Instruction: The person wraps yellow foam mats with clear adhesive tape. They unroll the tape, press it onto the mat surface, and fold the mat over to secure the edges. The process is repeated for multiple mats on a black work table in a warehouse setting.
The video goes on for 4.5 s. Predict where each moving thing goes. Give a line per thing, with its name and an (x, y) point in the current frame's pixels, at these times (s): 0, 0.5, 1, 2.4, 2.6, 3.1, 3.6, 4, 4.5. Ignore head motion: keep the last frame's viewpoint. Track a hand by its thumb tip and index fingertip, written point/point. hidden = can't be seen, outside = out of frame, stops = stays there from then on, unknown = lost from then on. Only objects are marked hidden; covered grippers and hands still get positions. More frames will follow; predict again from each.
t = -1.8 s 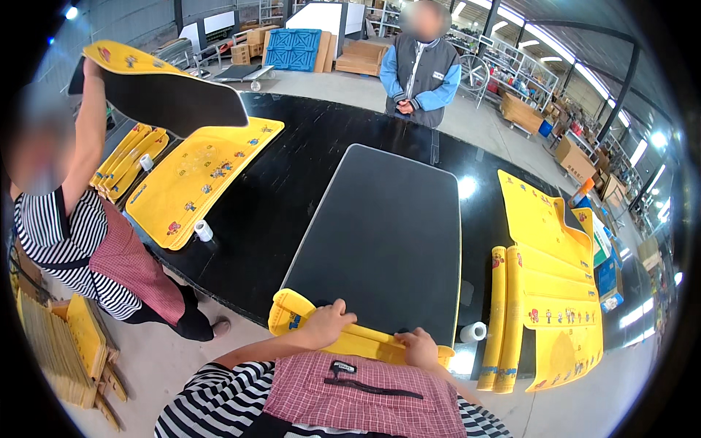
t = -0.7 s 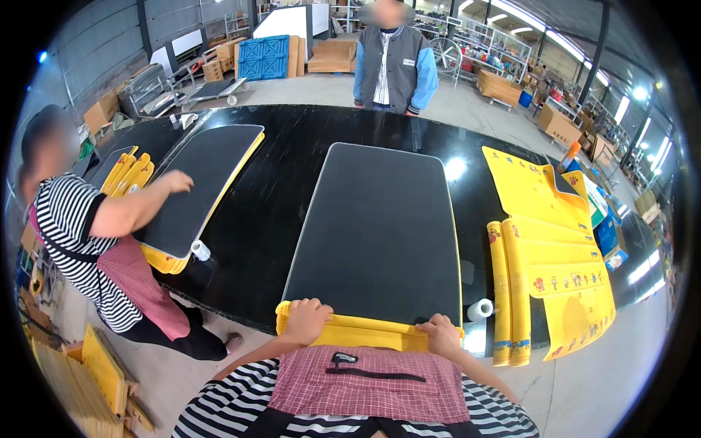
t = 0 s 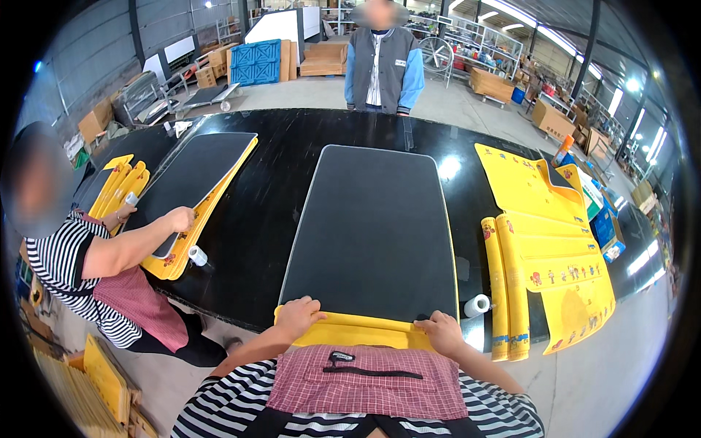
yellow foam mat with black backing: (372, 238) (373, 238) (375, 239) (374, 229) (377, 230) (380, 222) (378, 216) stops
left hand: (326, 316)/(315, 313) (310, 319)/(314, 316) (312, 312)/(298, 306) (315, 306)/(315, 304) (323, 322)/(324, 303) (342, 287)/(334, 260) unknown
right hand: (428, 329)/(418, 323) (417, 347)/(416, 324) (433, 325)/(436, 318) (431, 325)/(432, 316) (418, 337)/(425, 314) (415, 288)/(426, 267) (418, 287)/(425, 281) (415, 291)/(422, 269) (412, 286)/(421, 267)

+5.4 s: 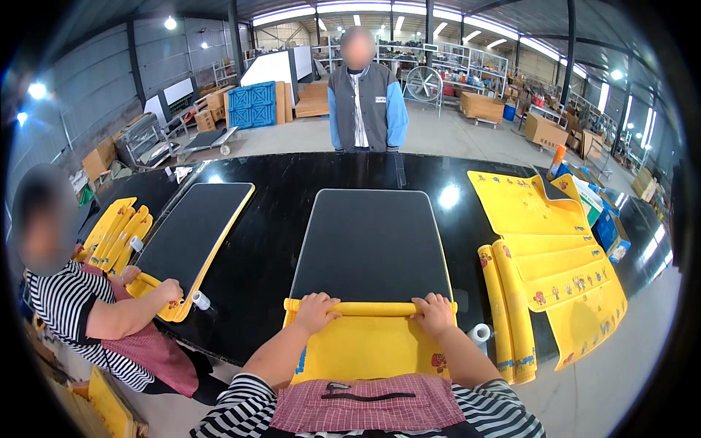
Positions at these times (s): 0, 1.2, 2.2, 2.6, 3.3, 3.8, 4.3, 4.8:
yellow foam mat with black backing: (371, 254) (369, 285) (369, 265) (367, 270) (370, 272) (365, 262) (371, 253) (370, 307)
left hand: (340, 316)/(338, 301) (353, 327)/(347, 323) (362, 284)/(359, 273) (315, 299)/(305, 299) (323, 296)/(314, 288) (371, 298)/(360, 273) (370, 285)/(366, 266) (357, 353)/(354, 335)
right hand: (413, 316)/(416, 300) (426, 336)/(425, 323) (433, 292)/(439, 286) (442, 299)/(455, 292) (423, 310)/(421, 298) (390, 279)/(391, 264) (398, 283)/(402, 264) (392, 353)/(398, 334)

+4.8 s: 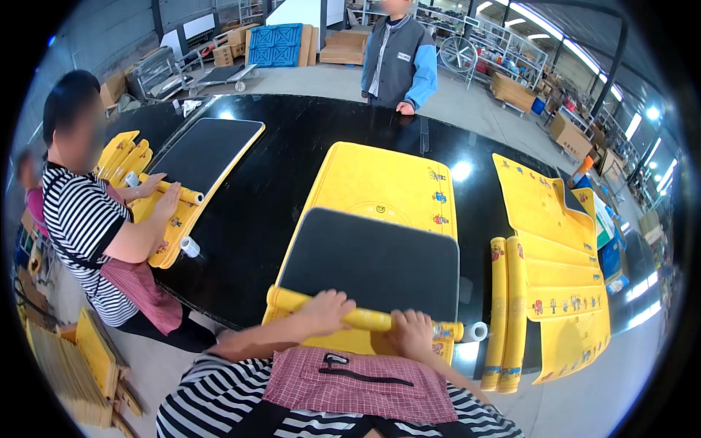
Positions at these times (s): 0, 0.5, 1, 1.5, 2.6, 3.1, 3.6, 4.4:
yellow foam mat with black backing: (370, 279) (369, 282) (374, 262) (378, 263) (364, 315) (367, 312) (370, 309) (368, 325)
roll of clear tape: (474, 333) (474, 333) (474, 333) (474, 333) (480, 330) (493, 310) (380, 319) (370, 362)
left hand: (348, 328)/(349, 307) (357, 329)/(365, 302) (379, 284)/(379, 261) (362, 279)/(364, 256) (375, 335)/(385, 311) (377, 336)/(385, 306) (376, 321)/(378, 301) (369, 308)/(361, 298)
right hand: (385, 334)/(395, 314) (385, 303)/(397, 279) (397, 292)/(401, 265) (391, 286)/(397, 264) (485, 331)/(491, 340) (498, 306)/(493, 301) (377, 309)/(397, 273) (377, 344)/(396, 308)

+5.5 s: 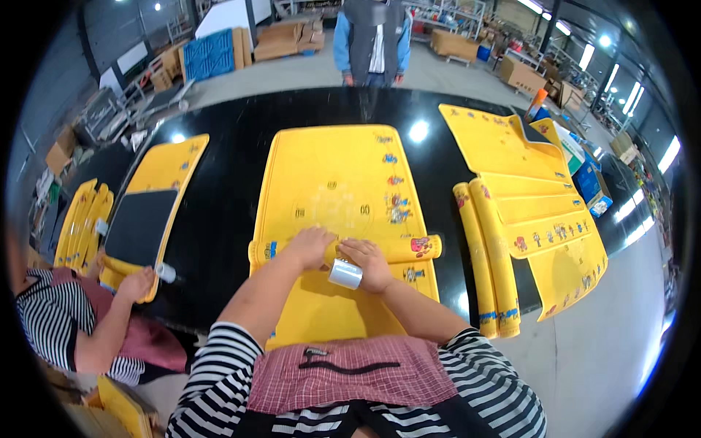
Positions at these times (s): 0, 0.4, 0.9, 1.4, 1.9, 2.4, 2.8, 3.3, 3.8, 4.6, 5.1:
yellow foam mat with black backing: (345, 250) (346, 227) (350, 237) (351, 282) (352, 244) (350, 232) (355, 287) (350, 277) (353, 276) (349, 276) (349, 272)
roll of clear tape: (346, 274) (344, 207) (350, 233) (355, 309) (353, 220) (352, 250) (350, 299) (354, 271) (353, 271) (353, 271) (360, 261)
left hand: (328, 266)/(333, 240) (332, 245)/(330, 218) (328, 258)/(328, 238) (329, 281)/(326, 265) (340, 264)/(338, 233) (330, 247)/(335, 229) (336, 298)/(338, 281) (303, 243)/(291, 217) (301, 233)/(294, 226) (310, 254)/(313, 248) (335, 295)/(334, 278)
right hand: (346, 270)/(343, 248) (347, 209)/(347, 204) (349, 240)/(350, 227) (351, 312)/(347, 286) (354, 220)/(352, 213) (350, 251)/(348, 235) (349, 304)/(351, 286) (354, 275)/(351, 267) (354, 273)/(349, 262) (352, 274)/(348, 264) (355, 267)/(350, 257)

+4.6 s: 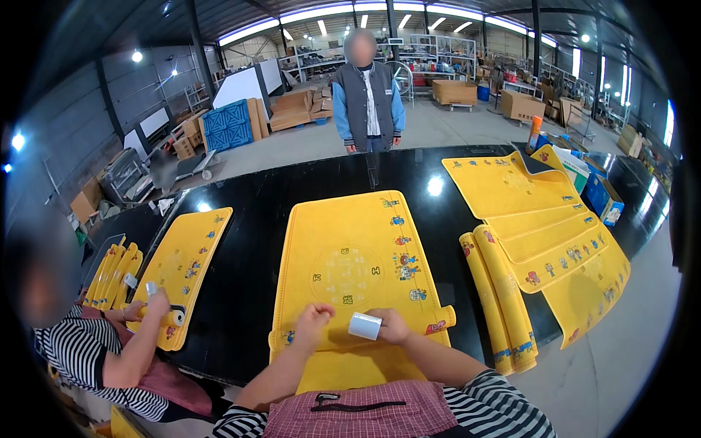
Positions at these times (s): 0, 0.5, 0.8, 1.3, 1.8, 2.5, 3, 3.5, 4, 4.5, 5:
yellow foam mat with black backing: (361, 331) (358, 328) (354, 315) (351, 290) (347, 280) (442, 279) (470, 303) (480, 298) (477, 308) stops
roll of clear tape: (365, 326) (370, 317) (367, 325) (359, 280) (357, 300) (448, 295) (453, 323) (473, 326) (462, 330) (468, 324) (461, 330)
left hand: (325, 314)/(327, 308) (351, 349)/(349, 334) (352, 334)/(347, 311) (355, 309)/(348, 289) (351, 300)/(347, 282) (411, 333)/(418, 309) (311, 369)/(309, 356) (298, 374)/(287, 359) (283, 365)/(269, 348) (278, 372)/(282, 368) (291, 381)/(297, 375)
right hand: (364, 329)/(361, 321) (367, 323)/(362, 314) (366, 326)/(360, 317) (361, 285)/(361, 279) (363, 304)/(355, 288) (446, 290)/(440, 285) (461, 324)/(457, 312) (482, 323)/(476, 315) (469, 320)/(463, 319) (457, 336)/(459, 324) (448, 358)/(460, 349)

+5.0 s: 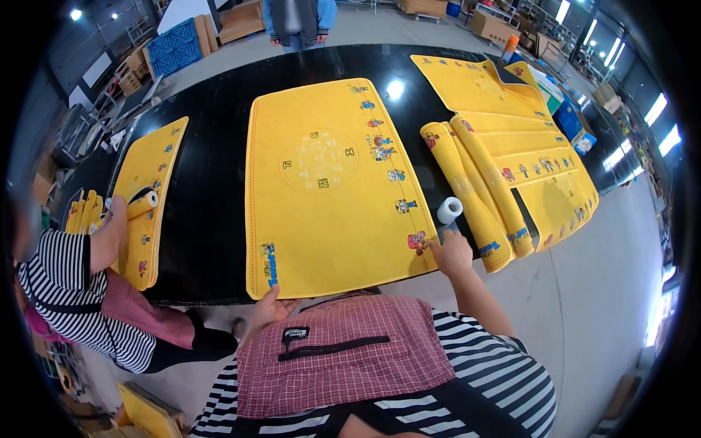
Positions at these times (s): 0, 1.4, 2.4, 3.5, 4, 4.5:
left hand: (274, 285)/(278, 278) (284, 285)/(281, 274) (289, 287)/(296, 284) (287, 287)/(298, 284) (287, 284)/(287, 276) (281, 282)/(282, 275)
right hand: (432, 244)/(443, 235) (411, 230)/(429, 196) (437, 114)/(452, 87) (427, 113)/(438, 85) (411, 248)/(417, 219) (422, 245)/(433, 226)

